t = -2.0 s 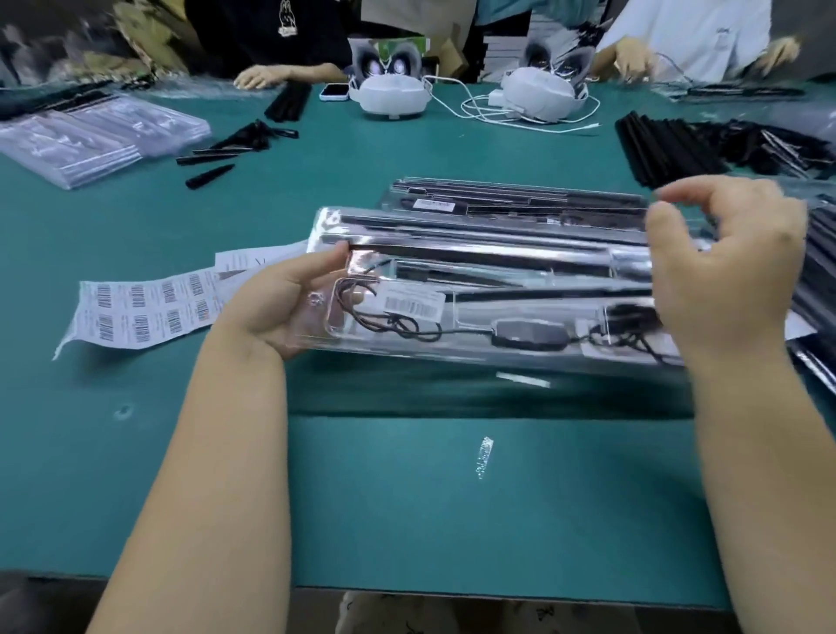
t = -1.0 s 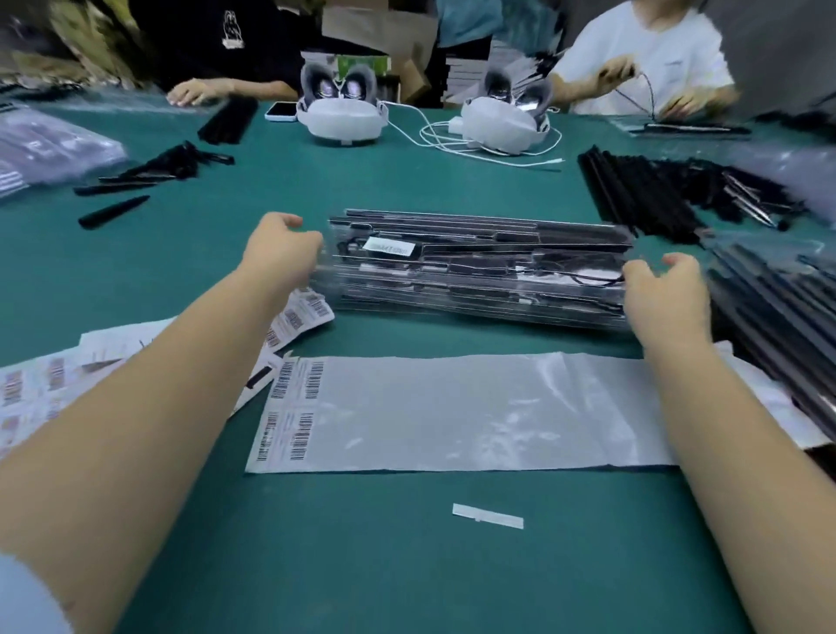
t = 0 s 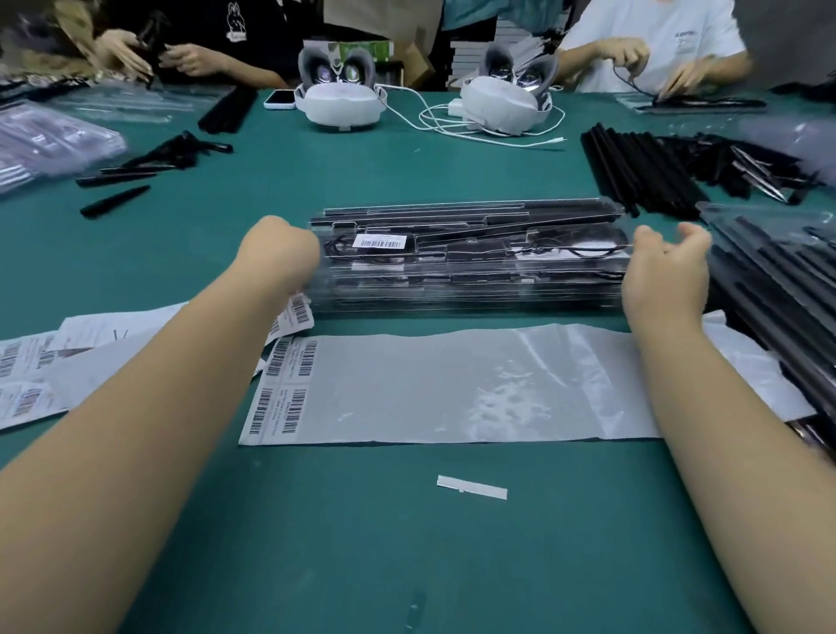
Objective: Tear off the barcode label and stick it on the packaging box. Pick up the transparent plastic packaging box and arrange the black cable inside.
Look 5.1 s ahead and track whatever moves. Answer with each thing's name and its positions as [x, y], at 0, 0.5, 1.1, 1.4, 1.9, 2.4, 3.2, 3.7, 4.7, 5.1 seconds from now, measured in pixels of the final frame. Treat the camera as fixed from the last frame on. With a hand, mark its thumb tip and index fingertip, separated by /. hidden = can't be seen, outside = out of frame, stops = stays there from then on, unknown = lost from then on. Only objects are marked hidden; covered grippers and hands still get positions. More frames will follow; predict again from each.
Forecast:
clear plastic package with black rods: [784, 281] outside outside outside [476, 499] [351, 500] [286, 479] [292, 473] [298, 479] [279, 485]
black USB cable: hidden hidden hidden hidden outside [771, 615] [663, 444] [670, 547] [622, 341] [554, 389]
left hand: [308, 275]/[309, 273] [351, 289]/[356, 250] [387, 363]/[402, 371] [413, 381]/[436, 383] [218, 266]/[300, 297] [96, 293]/[60, 263] [385, 403]/[371, 336] [389, 397]/[374, 329] [403, 393]/[396, 320] [489, 329]/[515, 313]
right hand: [645, 227]/[681, 221] [673, 173]/[671, 190] [811, 358]/[824, 326] [793, 369]/[768, 352] [507, 538]/[464, 432] [412, 564]/[348, 504] [727, 411]/[719, 432] [712, 544]/[648, 504] [675, 262]/[646, 263] [595, 274]/[575, 290]

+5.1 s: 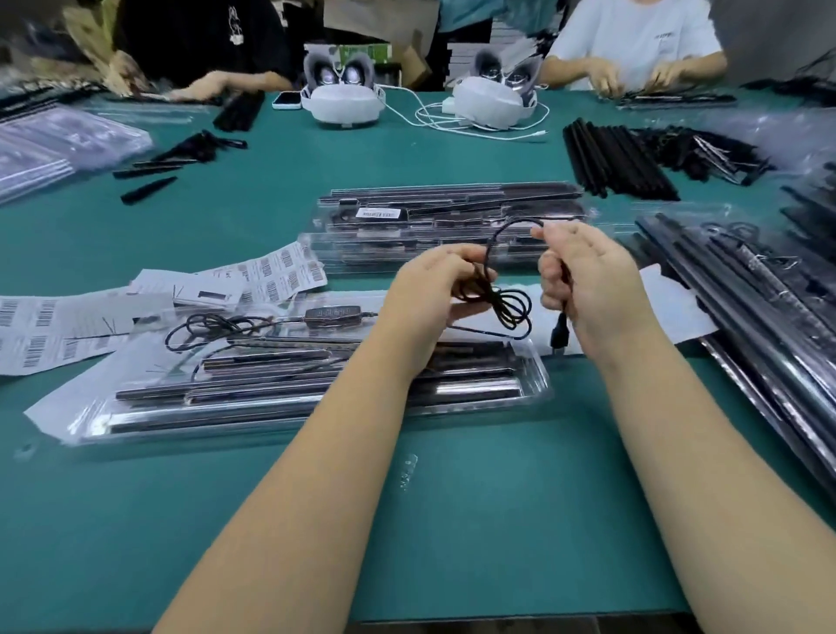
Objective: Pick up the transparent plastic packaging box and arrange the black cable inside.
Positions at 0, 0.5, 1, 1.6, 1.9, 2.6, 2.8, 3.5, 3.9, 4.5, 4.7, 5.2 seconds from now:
black USB cable: [503, 294] [492, 301] [505, 280] [491, 294] [488, 296] [489, 282] [484, 284] [458, 296] [462, 295] [474, 294] [475, 288] [554, 259]
left hand: [467, 274]/[485, 258] [474, 228]/[485, 270] [494, 258]/[513, 265] [505, 253]/[495, 252] [469, 249]/[470, 268] [475, 266]/[469, 246] [504, 278]/[506, 266] [451, 266]/[467, 262] [455, 253]/[481, 260] [455, 258]/[482, 263] [461, 245]/[492, 261] [443, 273]/[419, 260]
right hand: [544, 226]/[529, 239] [531, 240]/[516, 243] [533, 240]/[512, 230] [528, 267]/[511, 275] [520, 276]/[503, 268] [494, 303]/[500, 309] [495, 307]/[499, 314] [500, 340]/[500, 313] [484, 282]/[478, 300] [512, 284]/[487, 273] [483, 299]/[484, 303] [523, 270]/[531, 296]

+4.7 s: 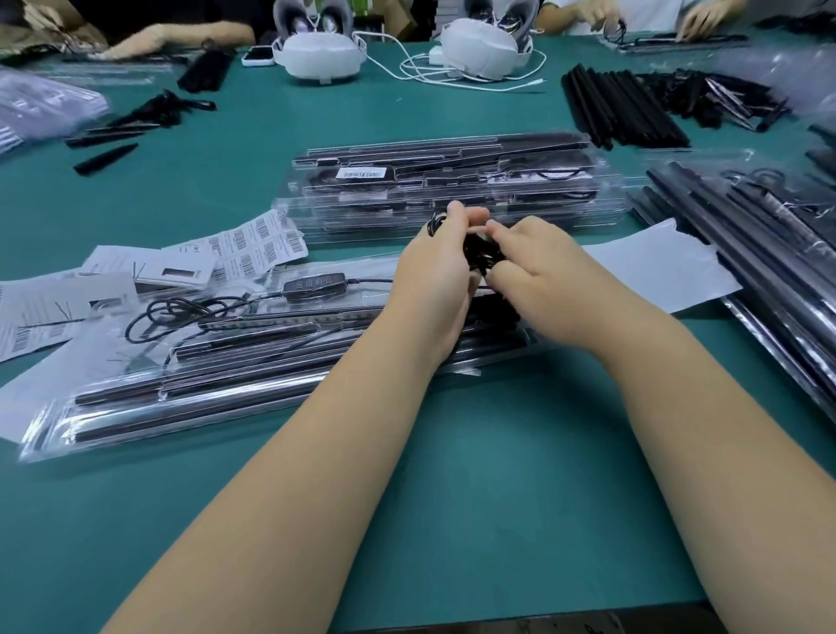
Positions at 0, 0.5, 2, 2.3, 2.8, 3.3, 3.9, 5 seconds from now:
clear plastic package with black rods: [294, 350] [304, 351] [292, 380] stops
black USB cable: [475, 248] [565, 210] [549, 240] [548, 241] [547, 244] [552, 242] [555, 240] [546, 241]
left hand: [456, 202]/[493, 218] [437, 236]/[410, 224] [486, 271]/[497, 252] [495, 266]/[498, 254] [477, 257]/[479, 256] [482, 245]/[493, 241] [477, 248]/[493, 237] [487, 254]/[495, 247]
right hand: [483, 263]/[485, 268] [527, 230]/[536, 259] [513, 270]/[510, 273] [510, 275]/[512, 278] [514, 280]/[511, 281] [511, 275]/[513, 271] [511, 264]/[519, 277] [497, 268]/[511, 273]

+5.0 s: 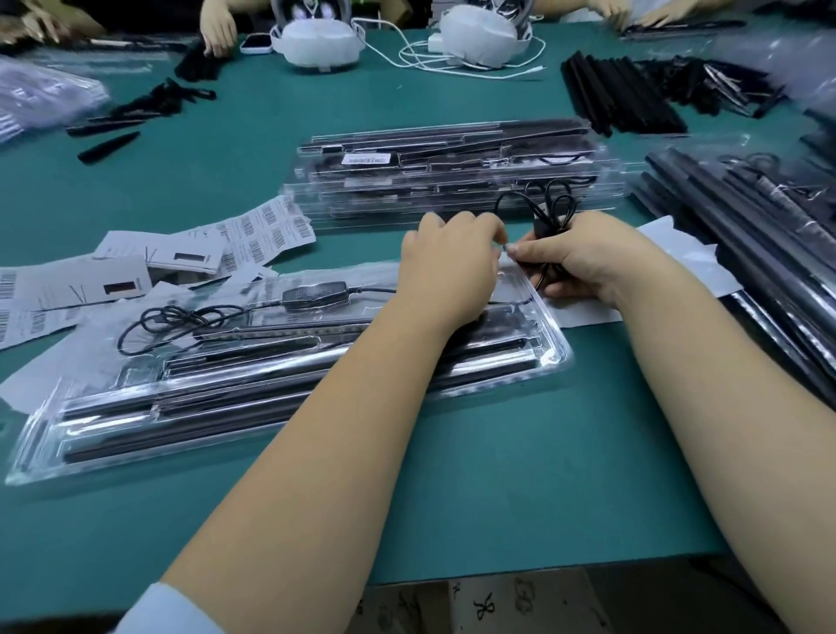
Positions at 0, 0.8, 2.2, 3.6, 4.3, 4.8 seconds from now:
black USB cable: [549, 222] [551, 221] [547, 227] [521, 219] [557, 195] [559, 194]
left hand: [491, 235]/[498, 229] [489, 233]/[500, 227] [494, 239]/[511, 240] [481, 234]/[505, 238] [488, 224]/[504, 224] [505, 228]/[534, 200]
right hand: [500, 249]/[515, 254] [511, 259]/[512, 258] [508, 267]/[509, 262] [491, 265]/[518, 264] [524, 198]/[532, 238] [529, 189]/[542, 218]

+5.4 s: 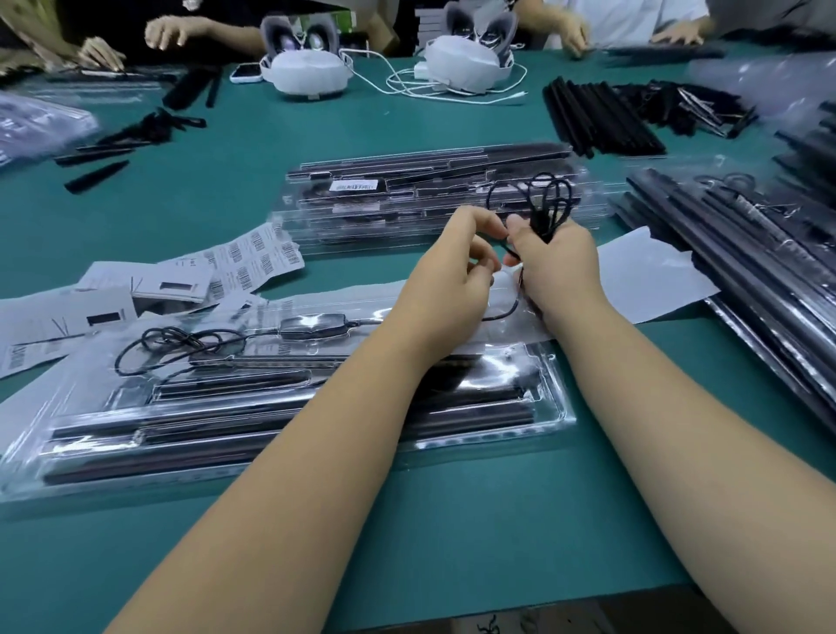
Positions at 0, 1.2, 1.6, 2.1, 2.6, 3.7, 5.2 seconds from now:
clear plastic package with black rods: [294, 386] [295, 386] [307, 389] [362, 417] [354, 407] stops
black USB cable: [542, 220] [568, 200] [563, 205] [565, 219] [529, 223] [504, 227] [462, 236]
left hand: [486, 257]/[509, 239] [493, 268]/[496, 236] [455, 304]/[473, 288] [486, 279]/[485, 300] [492, 243]/[493, 243] [487, 278]/[457, 307] [499, 228]/[502, 212]
right hand: [513, 213]/[508, 235] [522, 213]/[537, 218] [524, 205]/[522, 209] [528, 204]/[552, 237] [500, 203]/[507, 244] [447, 252]/[482, 245] [486, 254]/[477, 239]

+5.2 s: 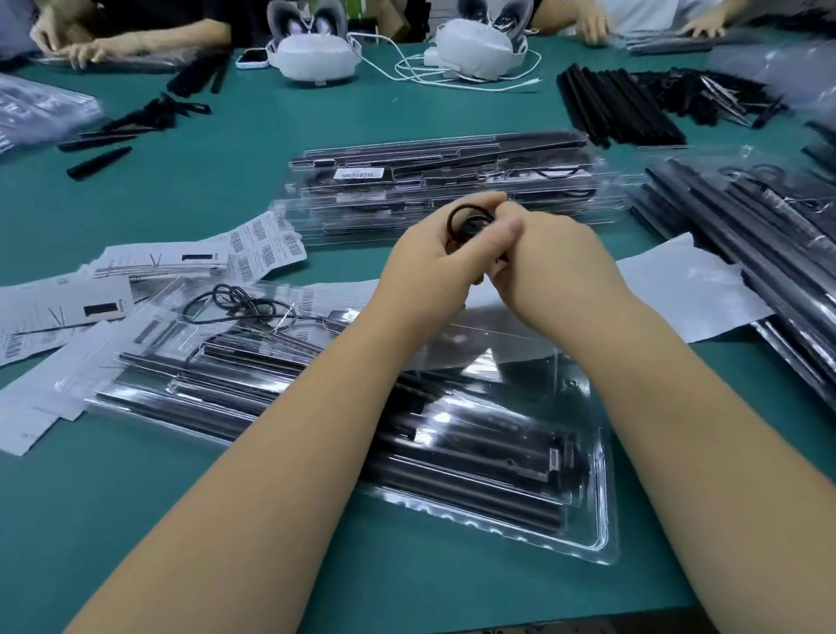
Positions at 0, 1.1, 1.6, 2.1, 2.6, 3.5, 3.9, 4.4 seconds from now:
black USB cable: [472, 227] [469, 269] [470, 251] [480, 259] [471, 253] [444, 258] [426, 268] [421, 264]
left hand: [512, 219]/[515, 202] [472, 213]/[461, 254] [496, 229]/[482, 230] [471, 298]/[445, 305] [446, 238]/[434, 272] [479, 252]/[493, 242] [433, 226]/[445, 252] [433, 217]/[438, 258]
right hand: [496, 247]/[487, 231] [444, 286]/[464, 301] [450, 275]/[454, 292] [431, 236]/[429, 269] [439, 218]/[424, 251] [410, 278]/[401, 279] [469, 302]/[438, 288] [451, 259]/[447, 232]

